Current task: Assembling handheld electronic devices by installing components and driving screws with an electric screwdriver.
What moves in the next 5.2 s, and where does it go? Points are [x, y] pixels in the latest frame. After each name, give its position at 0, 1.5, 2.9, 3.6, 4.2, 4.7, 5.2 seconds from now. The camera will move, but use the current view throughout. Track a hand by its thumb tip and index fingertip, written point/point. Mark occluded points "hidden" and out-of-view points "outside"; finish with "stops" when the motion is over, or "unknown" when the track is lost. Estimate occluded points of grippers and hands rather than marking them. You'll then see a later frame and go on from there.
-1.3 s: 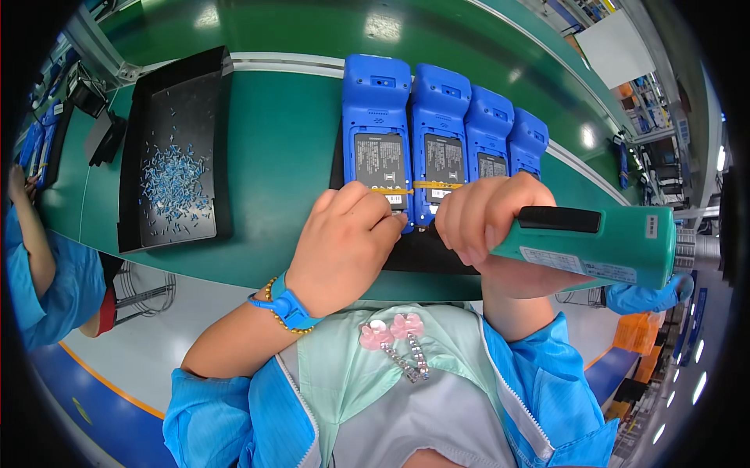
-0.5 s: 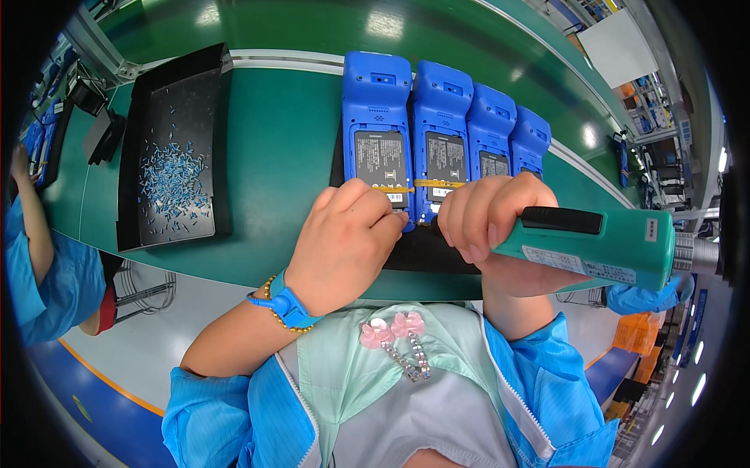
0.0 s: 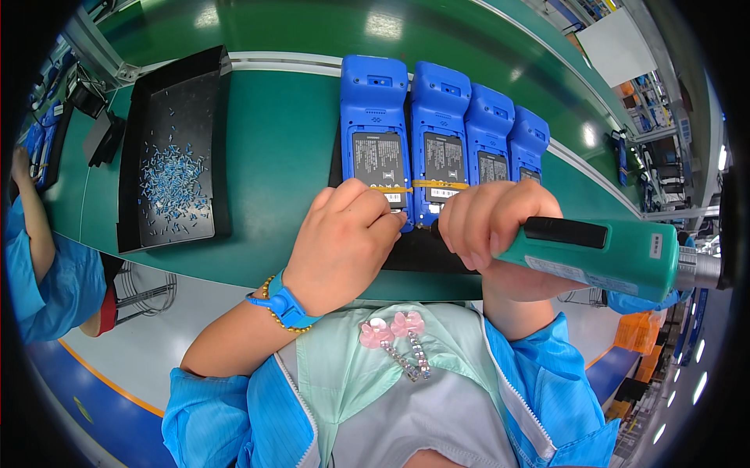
green electric screwdriver: [582, 252] [584, 230] [577, 241] [578, 226] [572, 228] [571, 248] [588, 228]
left hand: [390, 238]/[398, 223] [409, 238]/[416, 212] [416, 224]/[417, 210] stops
right hand: [594, 259]/[509, 247] [632, 264]/[516, 224] [606, 262]/[497, 229] [621, 255]/[505, 226] [574, 222]/[501, 230] [506, 242]/[485, 249] [577, 220]/[512, 234]

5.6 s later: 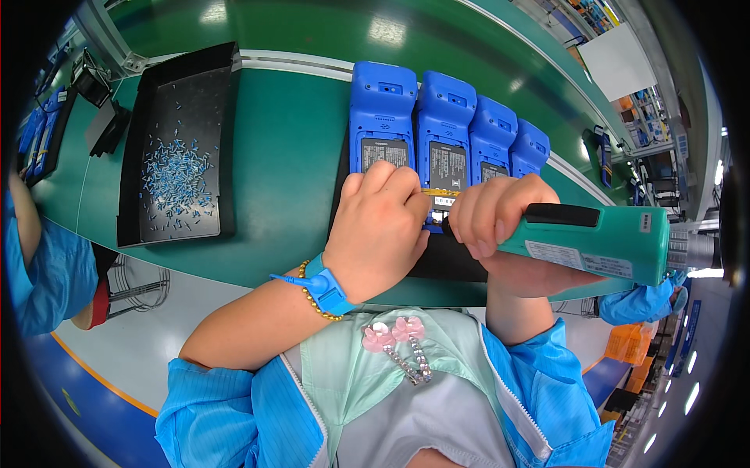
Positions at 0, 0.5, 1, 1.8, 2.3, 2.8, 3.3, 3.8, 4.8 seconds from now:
green electric screwdriver: [580, 238] [590, 247] [651, 281] [585, 224] [583, 226] [570, 222] [564, 224] [595, 248] [695, 248]
left hand: [417, 231]/[423, 213] [417, 231]/[423, 212] [410, 237]/[423, 222] [401, 255]/[419, 233] [404, 258]/[422, 228] [401, 255]/[424, 233] [415, 252]/[422, 231] [406, 253]/[428, 233] [376, 230]/[339, 141]
right hand: [610, 260]/[511, 236] [571, 237]/[519, 244] [665, 320]/[627, 264] [622, 254]/[516, 215] [626, 253]/[520, 226] [619, 261]/[504, 217] [616, 262]/[496, 221] [632, 276]/[534, 231] [689, 241]/[683, 215]

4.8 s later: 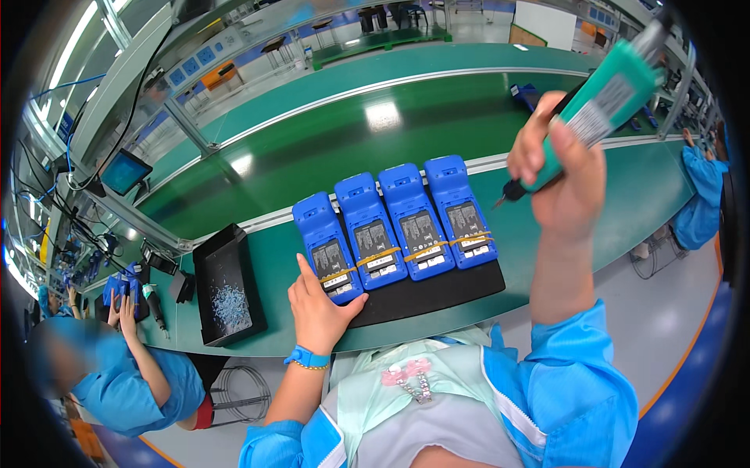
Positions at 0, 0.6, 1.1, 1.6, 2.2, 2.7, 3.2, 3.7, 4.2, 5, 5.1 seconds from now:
green electric screwdriver: [589, 115] [617, 108] [610, 112] [569, 44] [586, 57] [639, 87] [629, 93] [636, 107] [640, 97] [632, 80] [633, 84]
blue handheld terminal: [327, 248] [296, 211] [288, 149] [315, 143] stops
blue handheld terminal: [369, 230] [369, 230] [369, 230] [369, 230] [375, 209] [374, 133] [383, 121] stops
blue handheld terminal: [415, 221] [415, 221] [415, 221] [415, 221] [415, 221] [415, 221] [415, 221] [402, 221] [361, 195] [369, 123] [352, 128]
left hand: [357, 300]/[297, 257] [290, 232]/[261, 223] [298, 177]/[253, 166] [394, 295]/[366, 220] [352, 265]/[318, 214] [356, 165]/[308, 150] [374, 170]/[328, 147] [432, 272]/[388, 213] [375, 207]/[364, 200] [427, 159]/[382, 127] [480, 226]/[438, 166]
right hand: [559, 125]/[540, 107] [624, 90]/[592, 66] [626, 93]/[592, 66] [558, 78]/[551, 67] [580, 82]/[575, 81] [609, 85]/[595, 82] [602, 87]/[582, 78] [604, 96]/[582, 85] [616, 91]/[598, 84] [609, 80]/[597, 85] [610, 82]/[601, 88]

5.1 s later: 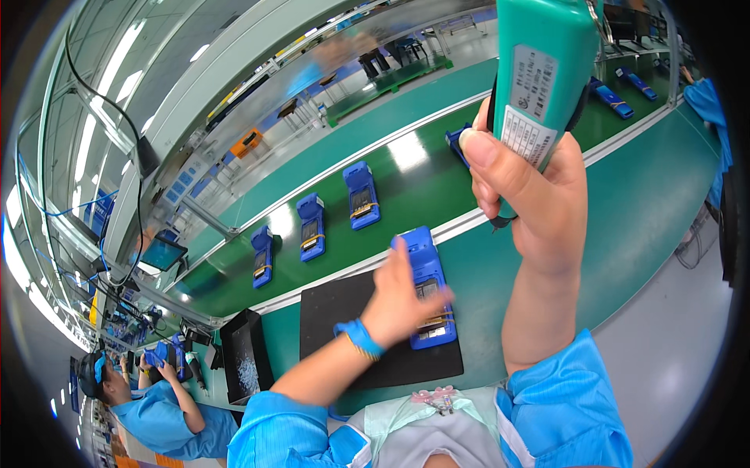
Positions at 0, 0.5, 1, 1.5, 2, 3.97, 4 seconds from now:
green electric screwdriver: [536, 94] [552, 99] [570, 83] [547, 95] [537, 107] [378, 302] [375, 303]
blue handheld terminal: [427, 287] [405, 282] [387, 187] [377, 179] stops
blue handheld terminal: [457, 143] [457, 143] [457, 143] [457, 143] [457, 143] [378, 344] [378, 343]
left hand: [447, 296]/[397, 242] [420, 340]/[373, 273] [406, 193]/[389, 197] [409, 246]/[391, 218] [385, 324]/[378, 269] [402, 396]/[391, 361] [404, 396]/[393, 361]
right hand: [475, 126]/[480, 135] [478, 164]/[477, 115] [512, 139]/[505, 104] [497, 152]/[491, 106] [475, 170]/[475, 121] [393, 321]/[363, 307] [398, 322]/[360, 312]

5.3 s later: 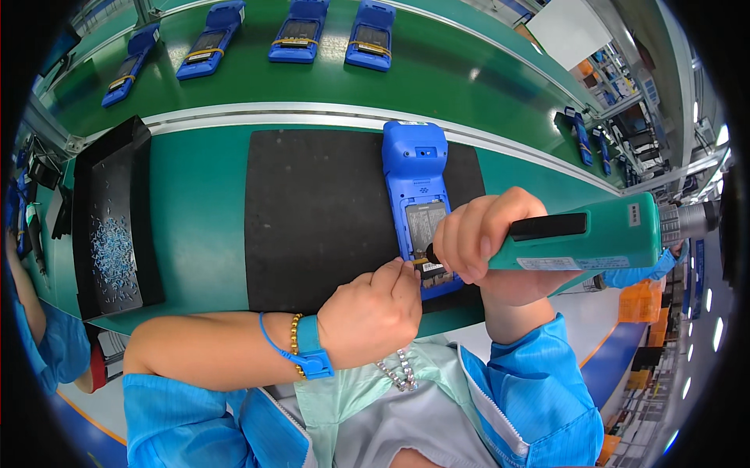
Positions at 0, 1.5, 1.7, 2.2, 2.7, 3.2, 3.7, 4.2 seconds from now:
green electric screwdriver: [568, 238] [564, 266] [583, 249] [595, 238] [593, 240] [587, 250] [615, 247] [611, 281]
left hand: [402, 307]/[409, 277] [399, 310]/[408, 279] [400, 308]/[410, 278] [405, 310]/[436, 274] [408, 300]/[434, 267] unknown
right hand: [608, 257]/[496, 250] [489, 265]/[485, 273] [585, 259]/[513, 261] [627, 254]/[543, 238] [609, 245]/[526, 240] [543, 234]/[517, 251] [644, 269]/[562, 243] [601, 283]/[553, 287]

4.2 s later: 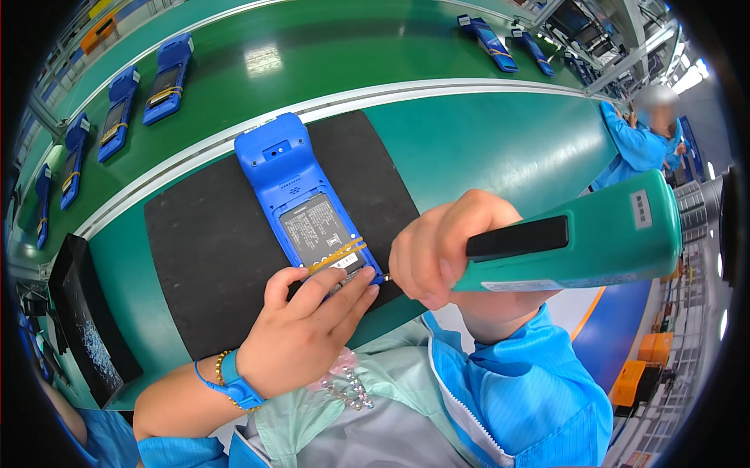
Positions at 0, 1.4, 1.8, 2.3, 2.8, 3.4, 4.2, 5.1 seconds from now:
green electric screwdriver: [557, 243] [450, 343] [422, 377] [411, 390] [522, 371] [604, 275] hidden [662, 62]
blue handheld terminal: [305, 208] [305, 208] [305, 208] [305, 208] [305, 208] [305, 208] [326, 212] [213, 34]
left hand: [341, 326]/[367, 294] [327, 317]/[324, 297] [329, 314]/[324, 291] [331, 313]/[326, 290] [330, 313]/[329, 304] [91, 357]/[74, 340] [350, 288]/[346, 259] [222, 93]/[223, 78]
right hand: [530, 260]/[449, 278] [360, 332]/[365, 338] [305, 356]/[333, 356] [319, 380]/[341, 358] [555, 369]/[412, 364] [649, 282]/[554, 283] [668, 45]/outside [676, 91]/[656, 67]

